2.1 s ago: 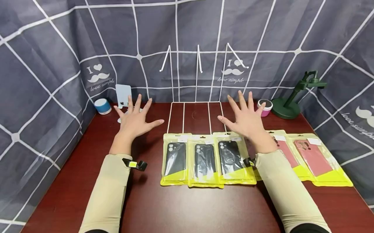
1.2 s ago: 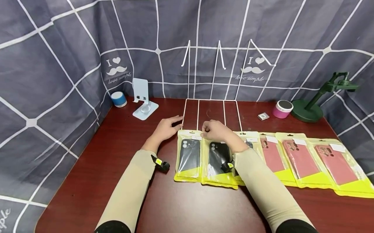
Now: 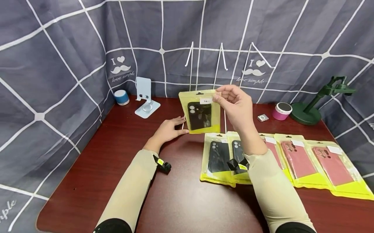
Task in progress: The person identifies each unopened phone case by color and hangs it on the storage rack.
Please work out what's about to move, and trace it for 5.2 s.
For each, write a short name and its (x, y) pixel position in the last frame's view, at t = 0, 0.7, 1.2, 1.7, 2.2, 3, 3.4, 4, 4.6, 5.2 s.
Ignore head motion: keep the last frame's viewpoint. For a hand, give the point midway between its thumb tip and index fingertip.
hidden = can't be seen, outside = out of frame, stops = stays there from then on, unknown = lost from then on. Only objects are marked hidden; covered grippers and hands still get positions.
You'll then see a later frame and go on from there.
black phone case in yellow pouch: (200, 113) (189, 99) (187, 86) (188, 88) (186, 86) (192, 76) stops
right hand: (217, 93) (209, 73) (203, 66) (205, 67) (188, 86) (199, 90) (201, 90) (205, 88) (214, 103) (222, 130)

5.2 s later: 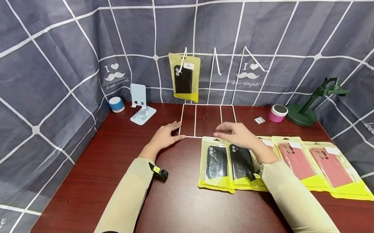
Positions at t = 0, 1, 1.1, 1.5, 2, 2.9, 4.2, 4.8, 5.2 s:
black phone case in yellow pouch: (216, 164) (214, 164) (214, 164) (212, 159) (210, 159) (206, 150) (181, 102) (185, 97) (183, 98)
right hand: (218, 134) (219, 141) (219, 140) (217, 134) (217, 133) (219, 128) (195, 74) stops

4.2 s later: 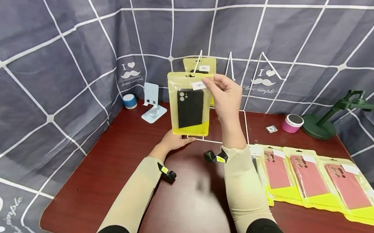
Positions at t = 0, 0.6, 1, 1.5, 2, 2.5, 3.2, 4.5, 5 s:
black phone case in yellow pouch: (191, 105) (195, 100) (193, 101) (193, 100) (190, 93) (196, 87) (199, 85) stops
right hand: (207, 78) (211, 75) (208, 76) (208, 77) (196, 90) (204, 94) (209, 93) (209, 92) (215, 105)

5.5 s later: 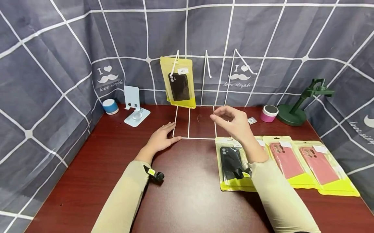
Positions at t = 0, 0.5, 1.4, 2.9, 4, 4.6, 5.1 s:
black phone case in yellow pouch: (233, 163) (233, 163) (232, 160) (232, 150) (167, 108) (168, 98) (169, 99)
right hand: (215, 116) (236, 132) (241, 139) (244, 129) (189, 86) (185, 77) (185, 78)

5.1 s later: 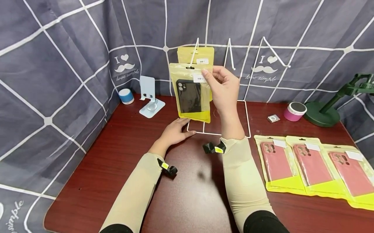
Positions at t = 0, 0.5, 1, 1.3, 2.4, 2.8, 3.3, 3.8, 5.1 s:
black phone case in yellow pouch: (190, 93) (190, 90) (189, 88) (191, 85) (193, 83) (194, 82) stops
right hand: (206, 70) (206, 70) (198, 87) (201, 87) (203, 86) (204, 86) (214, 83) (237, 97) (284, 136)

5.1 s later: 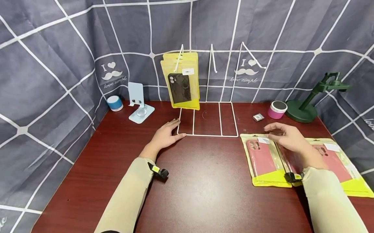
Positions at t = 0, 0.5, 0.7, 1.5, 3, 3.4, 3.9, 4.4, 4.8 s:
pink phone case in yellow pouch: (262, 160) (264, 162) (263, 165) (253, 157) (256, 154) (256, 149) (238, 119) (212, 99) (215, 97)
right hand: (267, 133) (267, 136) (267, 139) (266, 134) (266, 134) (269, 128) (257, 101) (233, 74) (232, 74)

